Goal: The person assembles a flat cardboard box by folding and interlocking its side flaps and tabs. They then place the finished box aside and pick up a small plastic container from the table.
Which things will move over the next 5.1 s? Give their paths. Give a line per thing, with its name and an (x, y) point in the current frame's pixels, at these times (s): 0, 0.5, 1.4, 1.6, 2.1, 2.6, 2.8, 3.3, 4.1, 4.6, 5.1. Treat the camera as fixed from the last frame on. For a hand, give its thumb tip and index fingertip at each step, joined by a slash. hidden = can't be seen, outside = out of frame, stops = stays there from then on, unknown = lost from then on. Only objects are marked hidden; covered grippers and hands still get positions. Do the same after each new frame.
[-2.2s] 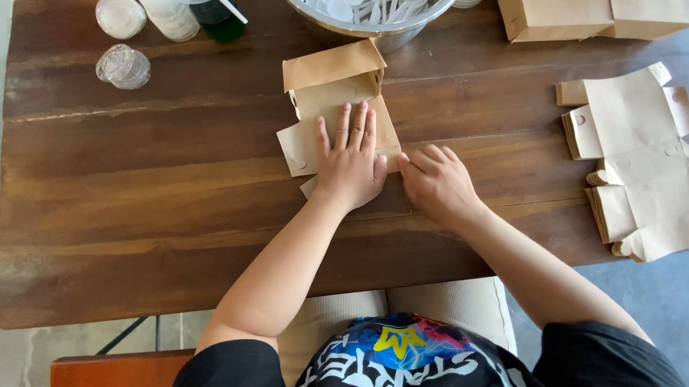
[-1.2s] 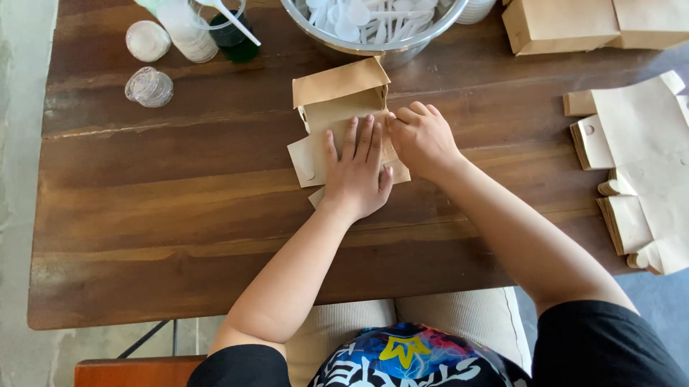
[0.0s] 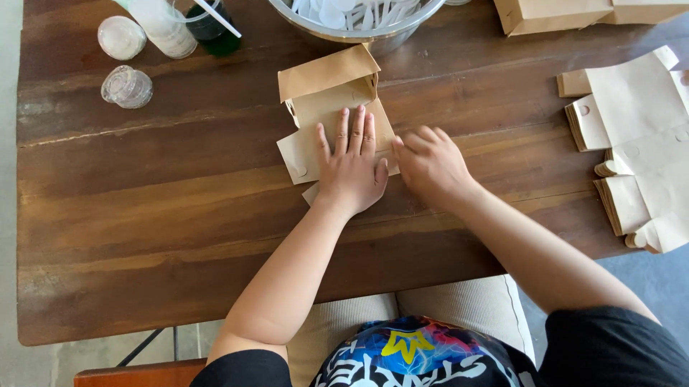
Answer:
left hand: (383, 165)/(369, 118) (383, 165)/(370, 118) (382, 165)/(369, 116) (381, 163)/(369, 118) (381, 165)/(369, 118) (304, 181)/(271, 184) (315, 180)/(279, 181) (333, 165)/(311, 161) (364, 171)/(313, 138) (324, 178)/(297, 140) (327, 188)/(317, 149)
right hand: (395, 149)/(402, 155) (400, 161)/(408, 166) (400, 160)/(407, 166) (380, 114)/(387, 119) (404, 162)/(413, 167) (379, 142)/(380, 121) (364, 162)/(358, 125) (354, 193)/(349, 132) (356, 185)/(332, 133) (343, 189)/(331, 145) (343, 188)/(330, 145)

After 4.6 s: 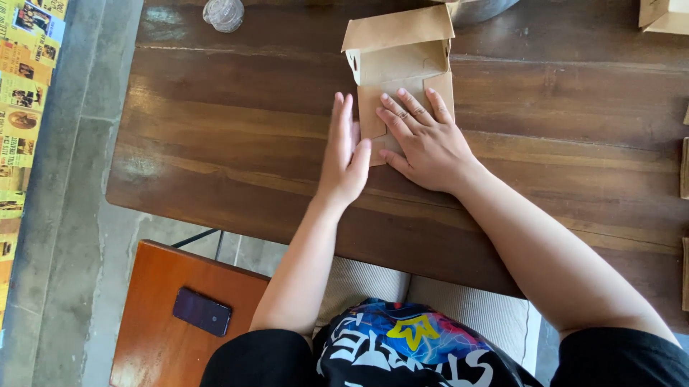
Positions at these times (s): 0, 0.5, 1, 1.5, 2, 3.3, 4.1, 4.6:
left hand: (364, 141)/(348, 95) (366, 152)/(368, 111) (374, 142)/(363, 99) (383, 185)/(369, 145) (382, 182)/(371, 146) (382, 148)/(366, 113) (383, 181)/(368, 145) (382, 135)/(362, 100)

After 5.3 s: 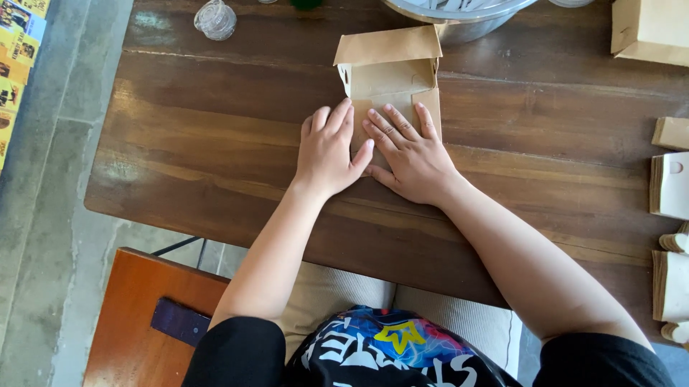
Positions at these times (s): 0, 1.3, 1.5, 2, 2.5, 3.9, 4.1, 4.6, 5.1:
left hand: (369, 146)/(351, 110) (372, 156)/(353, 122) (371, 153)/(352, 118) (373, 170)/(354, 140) (378, 212)/(358, 174) (359, 119)/(342, 129) (358, 109)/(338, 120) (437, 133)/(423, 128) (432, 119)/(424, 132)
right hand: (368, 171)/(368, 123) (370, 171)/(368, 123) (369, 171)/(367, 123) (370, 172)/(368, 123) (365, 171)/(366, 122) (428, 137)/(448, 136) (431, 126)/(443, 126) (435, 119)/(445, 120) (447, 123)/(451, 108)

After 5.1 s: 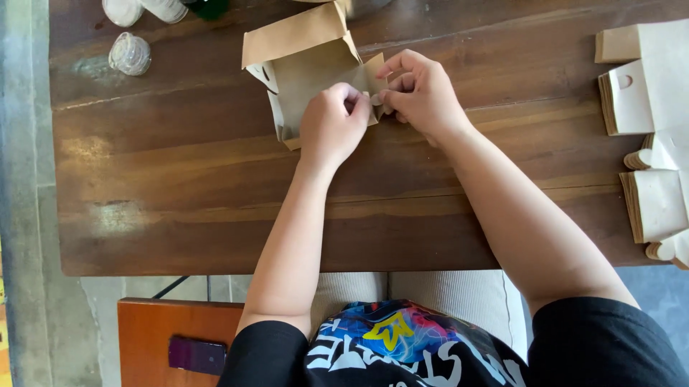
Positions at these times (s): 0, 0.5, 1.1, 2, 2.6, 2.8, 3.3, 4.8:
brown cardboard clamshell box: (312, 75) (314, 76) (314, 75) (313, 75) (314, 74) (313, 74) (312, 73) (388, 58)
left hand: (365, 97)/(363, 113) (363, 96)/(363, 111) (363, 97)/(363, 108) (362, 96)/(362, 108) (363, 97)/(365, 107) (363, 96)/(365, 107) (358, 92)/(371, 99) (343, 119)/(350, 132)
right hand: (383, 97)/(381, 81) (380, 99)/(382, 82) (382, 95)/(385, 77) (387, 96)/(387, 80) (390, 95)/(384, 77) (385, 94)/(386, 84) (378, 91)/(367, 89) (375, 127)/(367, 110)

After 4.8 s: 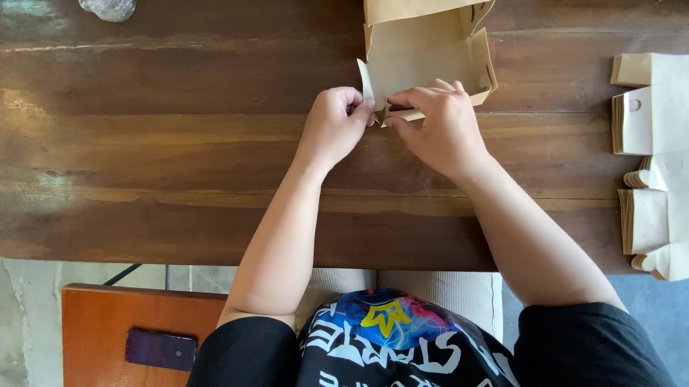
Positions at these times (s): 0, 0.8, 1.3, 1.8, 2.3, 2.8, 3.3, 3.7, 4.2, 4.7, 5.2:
brown cardboard clamshell box: (425, 48) (428, 51) (429, 51) (419, 63) (434, 79) (430, 101) (403, 123) (402, 123) (421, 114) (522, 103) (555, 102)
left hand: (367, 107)/(373, 122) (373, 106)/(375, 114) (373, 111)/(379, 120) (325, 65)/(323, 71) (390, 109)/(381, 42) (385, 148)/(384, 107) (361, 164)/(369, 135) (355, 134)/(360, 117) (373, 120)/(372, 117) (467, 105)/(485, 79) (511, 109)/(529, 85)
right hand: (398, 120)/(393, 100) (390, 117)/(387, 98) (387, 120)/(384, 101) (413, 138)/(417, 157) (514, 130)/(489, 136) (508, 87)/(480, 76) (431, 149)/(424, 118) (443, 131)/(437, 126) (461, 117)/(461, 122) (567, 102)/(556, 98) (592, 100)/(584, 92)

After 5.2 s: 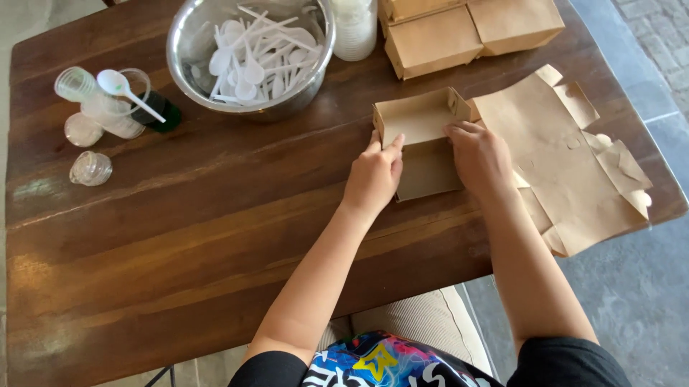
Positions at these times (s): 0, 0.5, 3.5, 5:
brown cardboard clamshell box: (423, 144) (429, 162) stops
small clear plastic cup: hidden hidden (108, 164) (130, 132)
stack of small green-tinted plastic cups: (78, 86) (78, 86) (98, 90) (70, 82)
white plastic spoon: (129, 95) (129, 95) (129, 95) (159, 84)
left hand: (397, 158)/(403, 138) (283, 190)/(283, 166) (126, 153)/(90, 158) (145, 129)/(114, 128)
right hand: (450, 135)/(444, 131) (422, 159)/(425, 139) (106, 92)/(104, 60) (211, 82)/(198, 87)

